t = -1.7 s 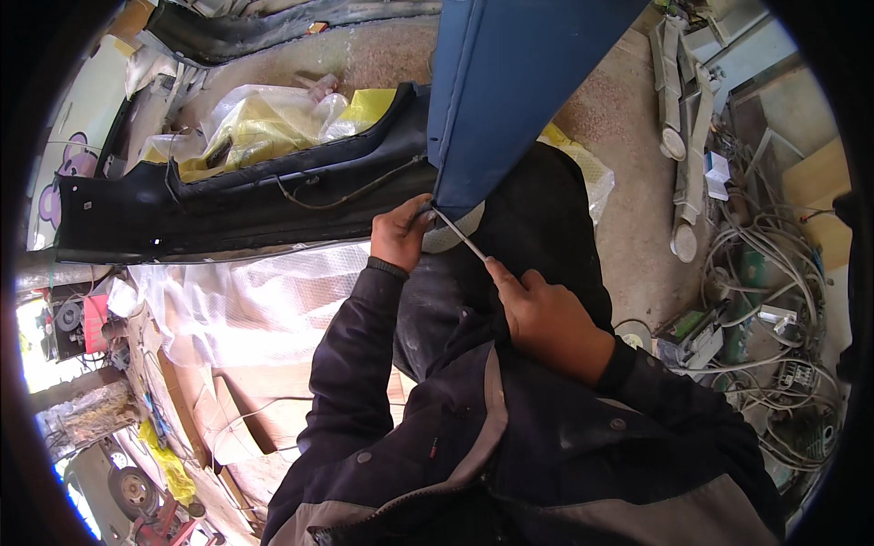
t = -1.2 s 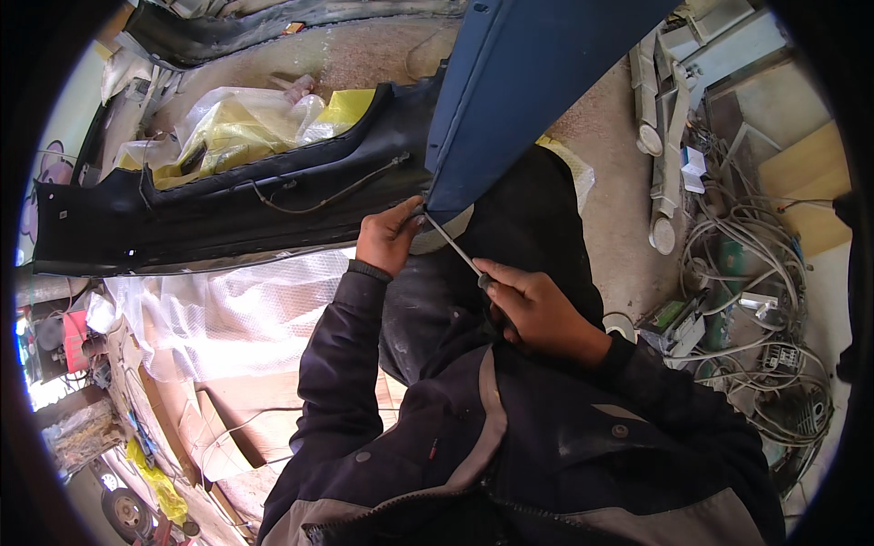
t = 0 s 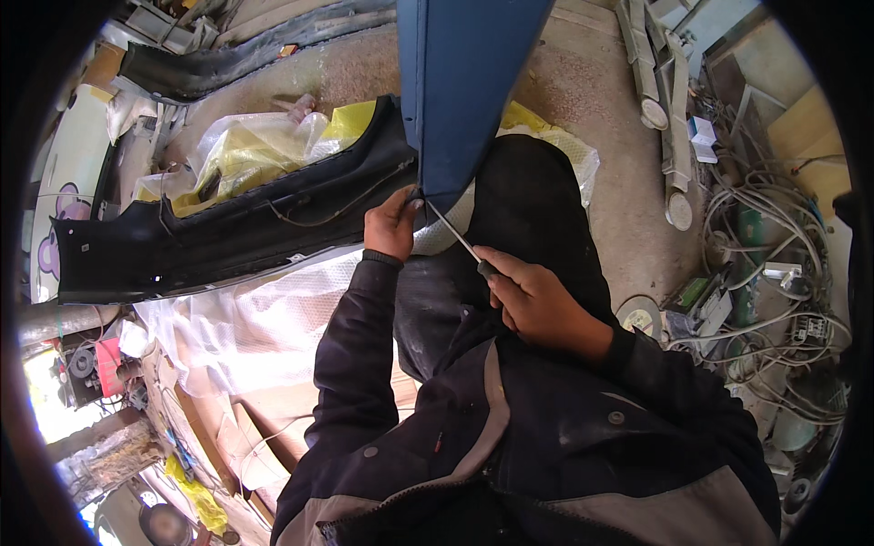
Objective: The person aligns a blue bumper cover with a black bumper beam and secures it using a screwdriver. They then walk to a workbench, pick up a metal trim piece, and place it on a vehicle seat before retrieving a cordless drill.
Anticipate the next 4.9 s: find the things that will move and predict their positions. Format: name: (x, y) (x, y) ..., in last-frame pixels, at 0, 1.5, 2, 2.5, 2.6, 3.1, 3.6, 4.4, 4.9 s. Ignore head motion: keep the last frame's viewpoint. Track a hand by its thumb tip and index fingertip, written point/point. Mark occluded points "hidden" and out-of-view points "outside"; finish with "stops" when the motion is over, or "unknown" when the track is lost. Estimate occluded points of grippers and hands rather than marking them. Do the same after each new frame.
black-handled screwdriver: (481, 263) (463, 258) (466, 259) (466, 259) (466, 259) (465, 259) (464, 261) (463, 250) (468, 243)
left hand: (416, 204)/(414, 189) (401, 182)/(410, 185) (401, 183)/(412, 180) (401, 183)/(413, 181) (401, 184)/(413, 181) (401, 184)/(412, 180) (404, 191)/(414, 185) (417, 184)/(423, 183) (419, 183)/(424, 183)
right hand: (495, 282)/(478, 258) (471, 278)/(459, 250) (474, 282)/(463, 252) (475, 280)/(462, 244) (475, 278)/(462, 242) (475, 281)/(467, 249) (471, 277)/(459, 245) (469, 259)/(457, 242) (476, 247)/(465, 232)

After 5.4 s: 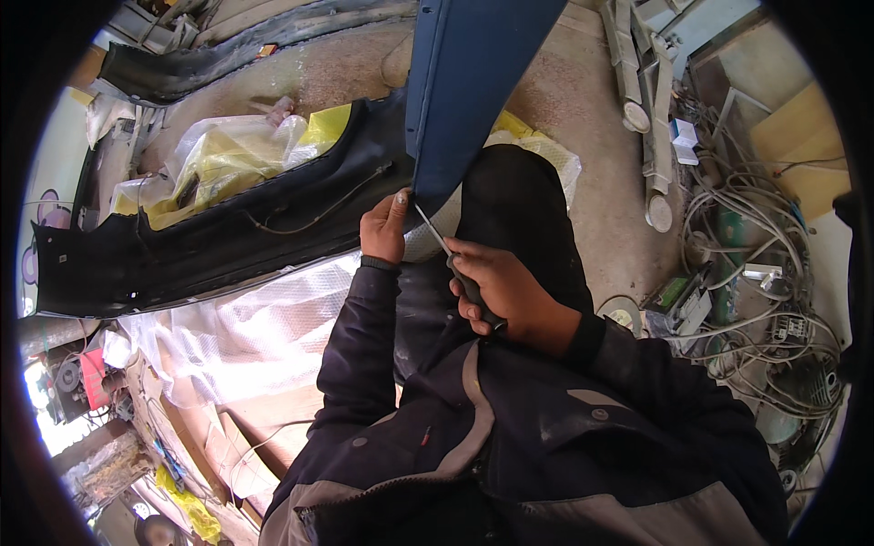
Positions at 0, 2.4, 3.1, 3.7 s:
glossy black car bumper cover: (328, 187) (323, 179) (310, 189) (370, 173)
left hand: (402, 194)/(406, 192) (395, 204)/(402, 205) (420, 231)/(425, 212) (428, 254)/(422, 226)

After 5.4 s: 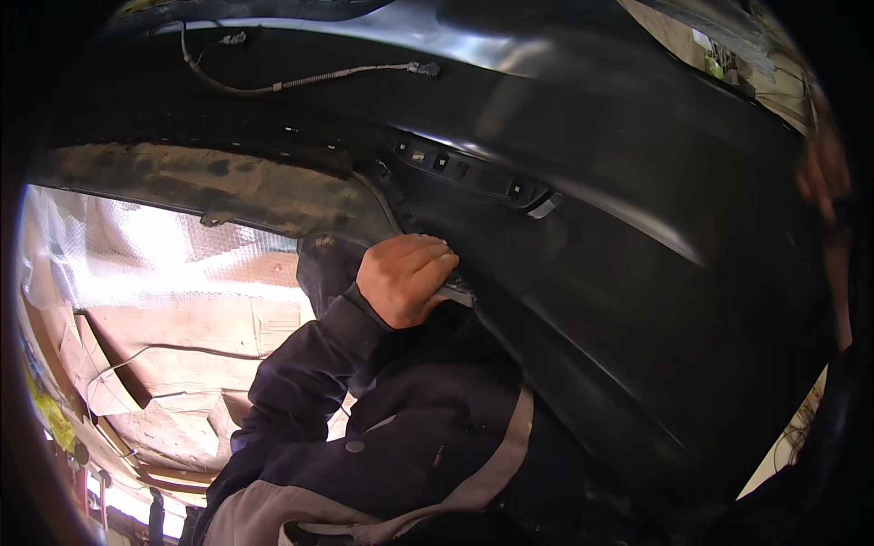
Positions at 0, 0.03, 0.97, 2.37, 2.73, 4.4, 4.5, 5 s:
glossy black car bumper cover: (423, 109) (421, 114) (366, 87) (464, 143) (493, 171) (394, 92) (401, 102) (383, 104)
black-handled screwdriver: hidden hidden (483, 160) hidden (756, 282) hidden hidden hidden
left hand: (445, 290)/(452, 258) (445, 291)/(452, 259) (455, 285)/(460, 257) (479, 249)/(470, 221) (472, 225)/(458, 196) (452, 111)/(437, 135) (472, 129)/(443, 152) (456, 129)/(430, 154)

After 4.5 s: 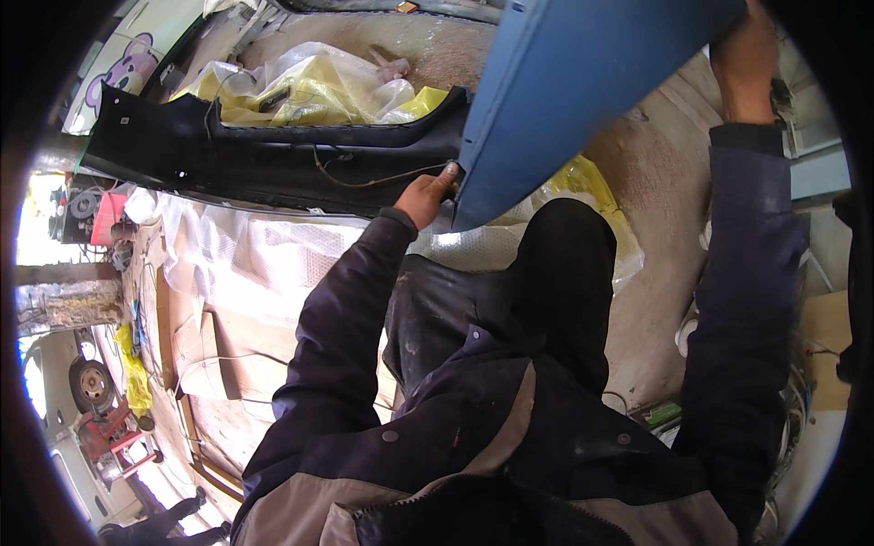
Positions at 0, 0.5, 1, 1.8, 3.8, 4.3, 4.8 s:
glossy black car bumper cover: (393, 153) (390, 156) (386, 146) (310, 178) (225, 147) stops
left hand: (451, 167)/(459, 198) (457, 178)/(454, 204) (452, 166)/(455, 192) (358, 208)/(359, 208) (728, 58)/(704, 58) outside (702, 1)/(695, 5)

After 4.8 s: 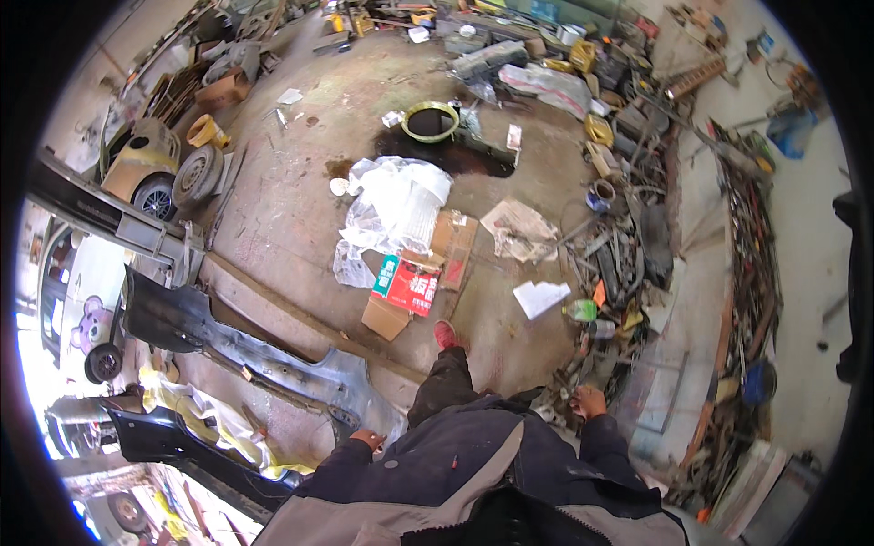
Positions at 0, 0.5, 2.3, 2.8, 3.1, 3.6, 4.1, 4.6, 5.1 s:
left hand: (386, 435)/(378, 442) (342, 282)/(339, 293) (275, 115)/(272, 123) (325, 55)/(321, 61) (340, 30)/(336, 34) (348, 16)/(343, 19) (369, 7)/(364, 8) (378, 7)/(373, 9) (381, 6)/(376, 8)
right hand: (578, 385)/(575, 389) (530, 322)/(530, 328) (391, 86)/(390, 90) (412, 63)/(408, 65) (421, 40)/(420, 44) (460, 25)/(461, 30) (479, 22)/(482, 24) stops

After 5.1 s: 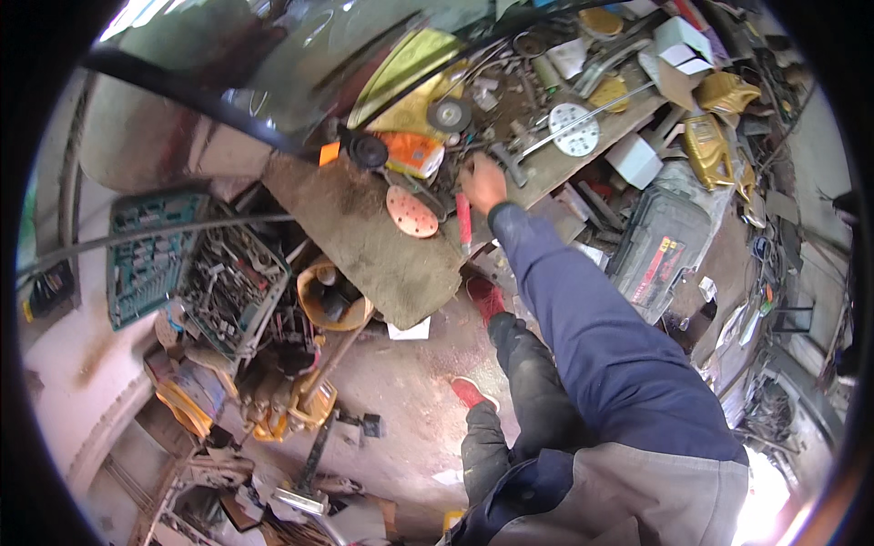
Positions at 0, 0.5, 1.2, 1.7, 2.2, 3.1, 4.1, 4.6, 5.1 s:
left hand: (435, 473)/(436, 478) (386, 446)/(380, 446) (449, 416)/(433, 405) (546, 457)/(537, 446) (589, 465)/(584, 457) (652, 475)/(652, 468) (705, 453)/(706, 447) (703, 456)/(704, 451) (698, 479)/(696, 478)
right hand: (464, 170)/(471, 168) (573, 357)/(570, 356) (499, 476)/(493, 476) (513, 511)/(508, 510) (528, 528)/(525, 523) (581, 539)/(580, 534) (633, 533)/(630, 527) (645, 526)/(643, 525) (668, 503)/(667, 502)

